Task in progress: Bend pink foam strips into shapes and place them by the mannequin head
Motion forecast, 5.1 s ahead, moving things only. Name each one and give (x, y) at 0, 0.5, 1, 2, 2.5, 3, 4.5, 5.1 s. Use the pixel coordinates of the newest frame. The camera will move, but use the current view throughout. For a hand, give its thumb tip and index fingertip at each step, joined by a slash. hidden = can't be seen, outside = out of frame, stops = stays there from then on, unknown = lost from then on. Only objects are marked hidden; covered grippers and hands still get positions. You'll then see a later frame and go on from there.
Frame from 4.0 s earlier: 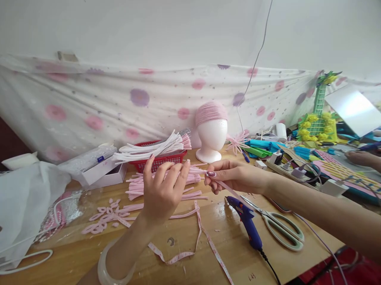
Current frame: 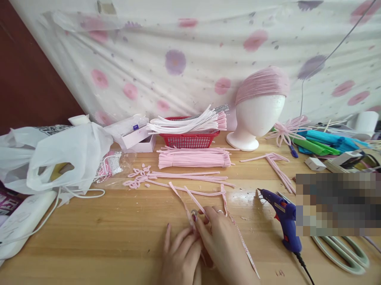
pink fuzzy strip: (196, 203) (186, 214) (229, 238) (195, 234) (194, 236) (198, 242) (204, 267) (196, 239)
pink printed measuring tape: (205, 257) (230, 223) outside (213, 270) outside outside (192, 271) (213, 232)
left hand: (187, 254)/(204, 236) (175, 217)/(167, 203) (182, 213)/(167, 196) (180, 212)/(173, 205) (177, 221)/(183, 211) (189, 225)/(186, 213) (183, 208)/(179, 204) (183, 208)/(177, 200)
right hand: (197, 215)/(198, 224) (196, 222)/(195, 231) (229, 246)/(213, 246) (202, 235)/(206, 264) (199, 238)/(207, 274) (202, 247)/(206, 273) (196, 239)/(184, 235) (195, 236)/(183, 240)

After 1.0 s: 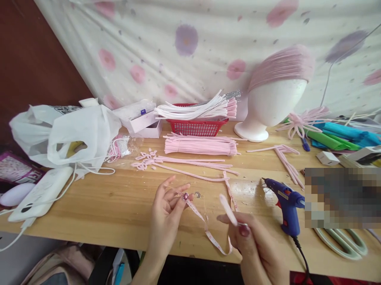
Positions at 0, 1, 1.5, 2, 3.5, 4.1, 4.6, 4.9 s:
pink fuzzy strip: (231, 215) (198, 211) (197, 212) (201, 217) (206, 237) (199, 215) (192, 214) (194, 210)
pink printed measuring tape: (221, 249) (216, 233) (220, 247) (219, 251) (196, 233) (218, 205) (215, 203) (216, 202)
left hand: (187, 192)/(172, 178) (185, 191)/(178, 185) (182, 197)/(188, 190) (193, 201)/(191, 192) (189, 187)/(184, 184) (188, 187)/(182, 181) (183, 185)/(178, 181) (184, 186)/(178, 180)
right hand: (231, 221)/(215, 221) (204, 211)/(207, 236) (202, 214)/(207, 244) (205, 222)/(206, 244) (199, 214)/(188, 211) (198, 212)/(186, 216) (195, 216)/(193, 227) (195, 215)/(193, 222)

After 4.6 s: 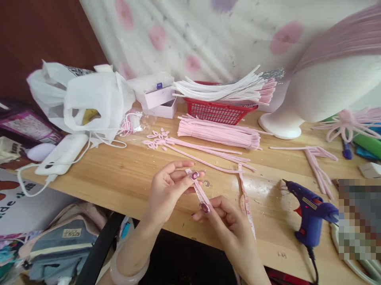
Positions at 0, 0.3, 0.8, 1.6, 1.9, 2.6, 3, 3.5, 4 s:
pink fuzzy strip: (202, 202) (204, 198) (207, 200) (217, 221) (164, 162) (169, 152) (190, 184) (203, 199) (210, 195)
pink printed measuring tape: (243, 202) (242, 199) (244, 201) (218, 203) (255, 179) (239, 134) (233, 151) (237, 154) (240, 155)
left hand: (197, 171)/(191, 166) (198, 172)/(191, 164) (206, 179)/(203, 177) (183, 161)/(178, 157) (123, 141)/(118, 135) (138, 155)/(131, 149) (171, 165)/(167, 162) (199, 177)/(193, 173) (204, 172)/(202, 172)
right hand: (205, 204)/(201, 213) (204, 203)/(199, 208) (205, 203)/(199, 204) (219, 206)/(213, 209) (271, 182)/(253, 182) (313, 84)/(316, 109) (185, 184)/(187, 172) (203, 194)/(200, 215) (211, 197)/(205, 213)

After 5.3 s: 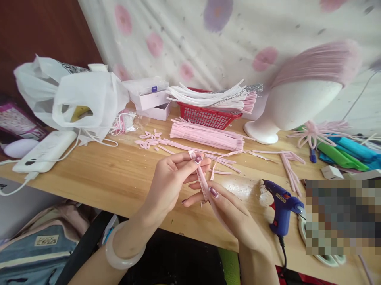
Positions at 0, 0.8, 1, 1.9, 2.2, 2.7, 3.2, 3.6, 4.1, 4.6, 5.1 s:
pink fuzzy strip: (208, 196) (211, 201) (212, 201) (215, 201) (215, 199) (215, 206) (216, 190) (203, 201) (204, 181) (198, 190) (200, 195)
pink printed measuring tape: (225, 155) (225, 156) (227, 156) (232, 154) (233, 153) (232, 153) (232, 153) (233, 153) (227, 156) (223, 157) (223, 157)
left hand: (205, 158)/(204, 157) (208, 158)/(206, 161) (210, 159)/(208, 161) (210, 163)/(209, 164) (211, 163)/(209, 166) (212, 164)/(208, 166) (218, 181)/(224, 180) (204, 171)/(202, 167) (162, 157)/(158, 144) (204, 182)/(204, 178) (203, 184)/(198, 185)
right hand: (207, 190)/(190, 187) (207, 187)/(195, 198) (208, 187)/(197, 200) (211, 188)/(203, 204) (210, 187)/(201, 201) (210, 187)/(201, 203) (212, 184)/(202, 196) (204, 185)/(203, 188) (214, 181)/(207, 184) (206, 193)/(194, 190) (195, 203)/(192, 208)

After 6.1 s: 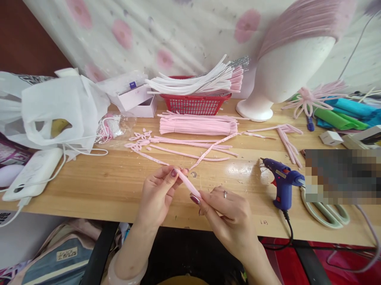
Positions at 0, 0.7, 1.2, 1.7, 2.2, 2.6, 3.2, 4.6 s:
pink fuzzy strip: (189, 185) (190, 183) (189, 182) (190, 184) (189, 182) (189, 182) (193, 193) (232, 222)
left hand: (180, 171)/(178, 170) (198, 183)/(195, 189) (188, 173)/(190, 173) (183, 170)/(180, 174) (198, 182)/(199, 187) (198, 183)/(199, 189) (197, 193)/(201, 193) (194, 196)/(190, 213)
right hand: (199, 197)/(193, 209) (205, 194)/(199, 205) (202, 193)/(199, 208) (202, 196)/(202, 213) (197, 195)/(196, 208) (201, 188)/(200, 208) (205, 199)/(205, 211) (211, 202)/(211, 209)

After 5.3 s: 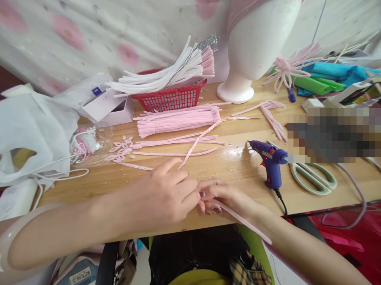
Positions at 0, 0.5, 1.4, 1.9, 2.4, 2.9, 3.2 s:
pink fuzzy strip: (226, 210) (194, 189) (197, 199) (191, 188) (186, 195) (193, 212) (190, 208)
left hand: (189, 197)/(186, 201) (190, 193)/(187, 203) (193, 194)/(183, 208) (189, 189)/(194, 193) (183, 196)/(185, 202) (182, 199)/(182, 202) (180, 197)/(176, 204)
right hand: (202, 201)/(203, 211) (198, 194)/(199, 208) (205, 203)/(207, 217) (203, 192)/(207, 209) (188, 205)/(196, 220) (188, 207)/(191, 226) (186, 201)/(195, 223)

